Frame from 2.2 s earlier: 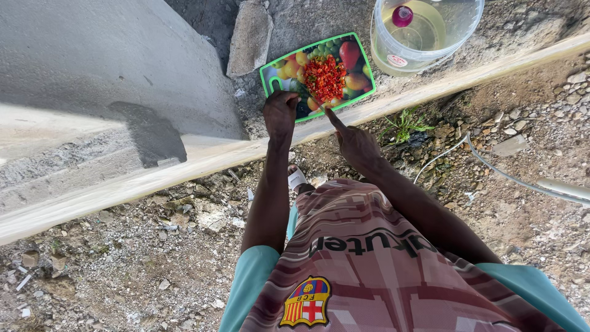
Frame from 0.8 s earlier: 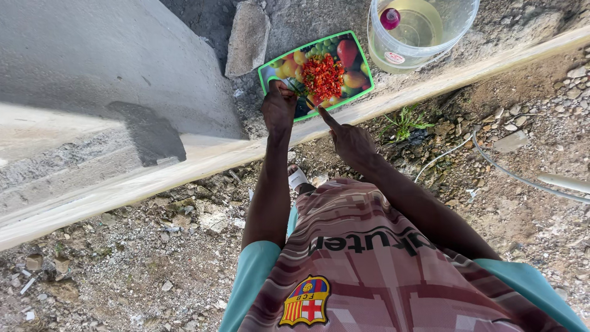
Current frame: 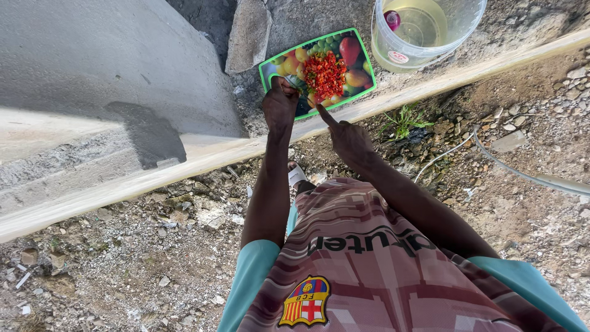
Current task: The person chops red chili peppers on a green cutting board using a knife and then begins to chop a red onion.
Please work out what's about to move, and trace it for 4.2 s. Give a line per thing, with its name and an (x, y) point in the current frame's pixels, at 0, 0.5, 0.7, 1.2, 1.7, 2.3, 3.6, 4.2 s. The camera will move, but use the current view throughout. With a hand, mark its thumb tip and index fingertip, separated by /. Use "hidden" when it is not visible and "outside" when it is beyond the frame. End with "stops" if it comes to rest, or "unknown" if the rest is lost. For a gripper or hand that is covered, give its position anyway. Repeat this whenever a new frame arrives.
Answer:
right hand: (329, 131)/(321, 101) (330, 131)/(315, 97) (338, 134)/(325, 104) (329, 129)/(323, 99) (333, 135)/(318, 102) (328, 129)/(325, 97) (334, 127)/(333, 96) (331, 131)/(329, 100)

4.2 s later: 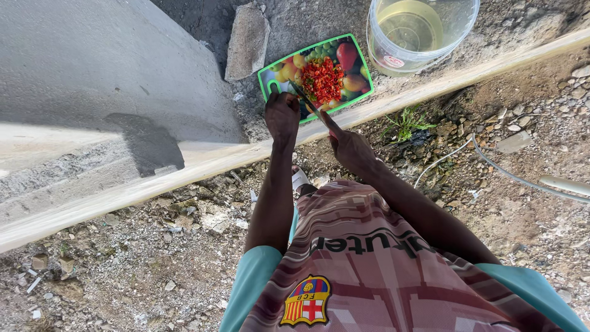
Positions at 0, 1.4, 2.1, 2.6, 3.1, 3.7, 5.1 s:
kitchen knife with red handle: (314, 109) (313, 108) (317, 106) (317, 102) (314, 103) (322, 103) (356, 80)
left hand: (295, 99)/(292, 100) (298, 97)/(294, 95) (302, 98)/(296, 96) (300, 98)/(297, 96) (302, 98)/(298, 97) (301, 98)/(298, 97) (235, 254)/(234, 254)
right hand: (330, 137)/(327, 108) (332, 140)/(319, 108) (331, 135)/(327, 106) (329, 132)/(327, 101) (326, 131)/(325, 101) (333, 133)/(330, 105) (360, 108)/(366, 78)

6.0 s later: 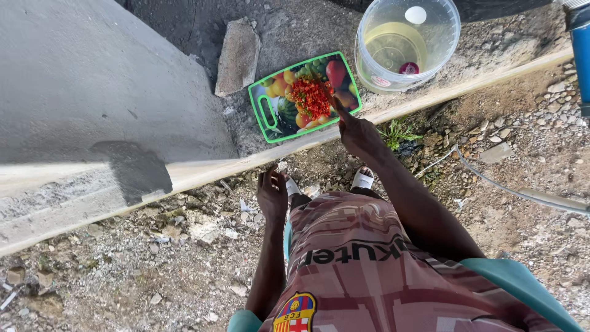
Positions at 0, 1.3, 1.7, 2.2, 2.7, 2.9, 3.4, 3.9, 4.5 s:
left hand: (281, 175)/(276, 168) (293, 164)/(288, 156) (292, 165)/(287, 157) (295, 164)/(290, 155) (295, 163)/(290, 154) (301, 157)/(296, 148) (304, 138)/(298, 129) (298, 142)/(292, 133) (296, 147)/(291, 138)
right hand: (340, 125)/(339, 97) (345, 120)/(348, 90) (346, 127)/(350, 99) (343, 121)/(345, 93) (348, 126)/(352, 98) (346, 124)/(350, 96) (336, 128)/(336, 100) (336, 130)/(337, 103) (336, 125)/(334, 95)

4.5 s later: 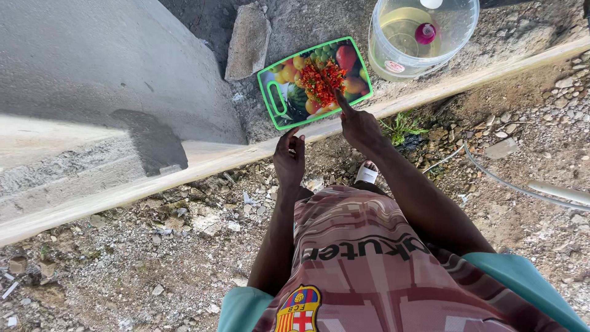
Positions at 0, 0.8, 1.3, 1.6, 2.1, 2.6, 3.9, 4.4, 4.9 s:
kitchen knife with red handle: (335, 91) (327, 82) (330, 83) (327, 80) (329, 90) (326, 99) (326, 91) (346, 93) (358, 88)
right hand: (341, 117)/(340, 87) (340, 104)/(331, 76) (339, 103)/(332, 75) (336, 104)/(332, 74) (341, 114)/(333, 82) (334, 123)/(329, 95) (337, 119)/(337, 89) (347, 123)/(357, 94) (359, 117)/(368, 87)

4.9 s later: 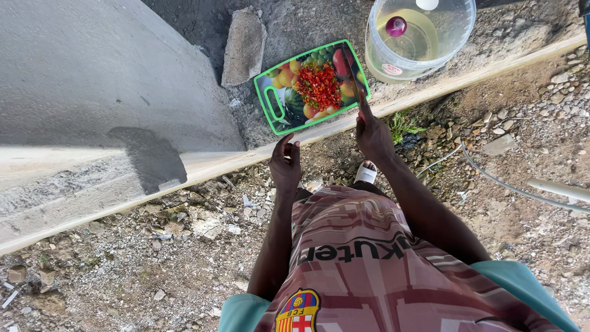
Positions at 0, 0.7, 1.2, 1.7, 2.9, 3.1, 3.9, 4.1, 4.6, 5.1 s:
kitchen knife with red handle: (357, 89) (363, 104) (372, 108) (373, 97) (379, 107) (378, 104) (318, 111) (312, 114) (310, 112) (310, 108)
red onion: (395, 27) (395, 27) (412, 28) (424, 29) (461, 22) (456, 23) (298, 115) (298, 113) (302, 109) (302, 107)
left hand: (297, 143)/(291, 134) (403, 44)/(405, 33) (374, 62)/(376, 57) (412, 53)/(420, 37) (462, 45)/(469, 14) (451, 46)/(466, 6) (308, 120)/(294, 107) (309, 117)/(296, 105) stops
right hand: (358, 119)/(367, 89) (359, 124)/(367, 97) (367, 125)/(373, 96) (373, 121)/(382, 89) (375, 125)/(388, 95) (374, 127)/(385, 97) (333, 142)/(333, 112) (329, 144)/(325, 115) (326, 140)/(323, 111) (324, 138)/(320, 108)

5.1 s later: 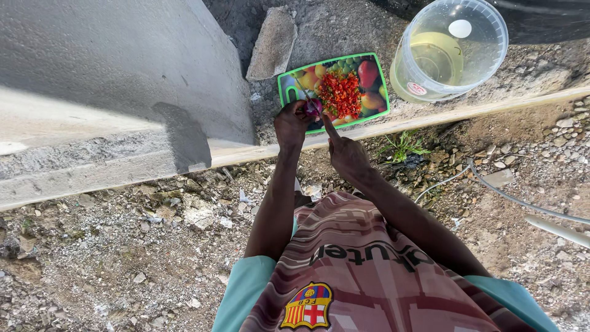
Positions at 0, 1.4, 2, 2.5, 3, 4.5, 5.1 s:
kitchen knife with red handle: (319, 111) (326, 115) (351, 111) (349, 108) (359, 112) (362, 112) (377, 119)
red onion: (311, 109) (311, 108) (305, 108) (306, 111) (317, 100) (303, 109) (345, 76)
left hand: (317, 117)/(306, 102) (314, 116)/(306, 98) (308, 117)/(305, 100) (310, 116)/(305, 99) (320, 110)/(319, 89) (306, 91)/(293, 81) (343, 82)/(347, 68)
right hand: (328, 142)/(329, 112) (337, 144)/(336, 113) (356, 147)/(365, 118) (353, 144)/(363, 113) (359, 146)/(370, 116) (358, 147)/(376, 117) (371, 152)/(389, 123)

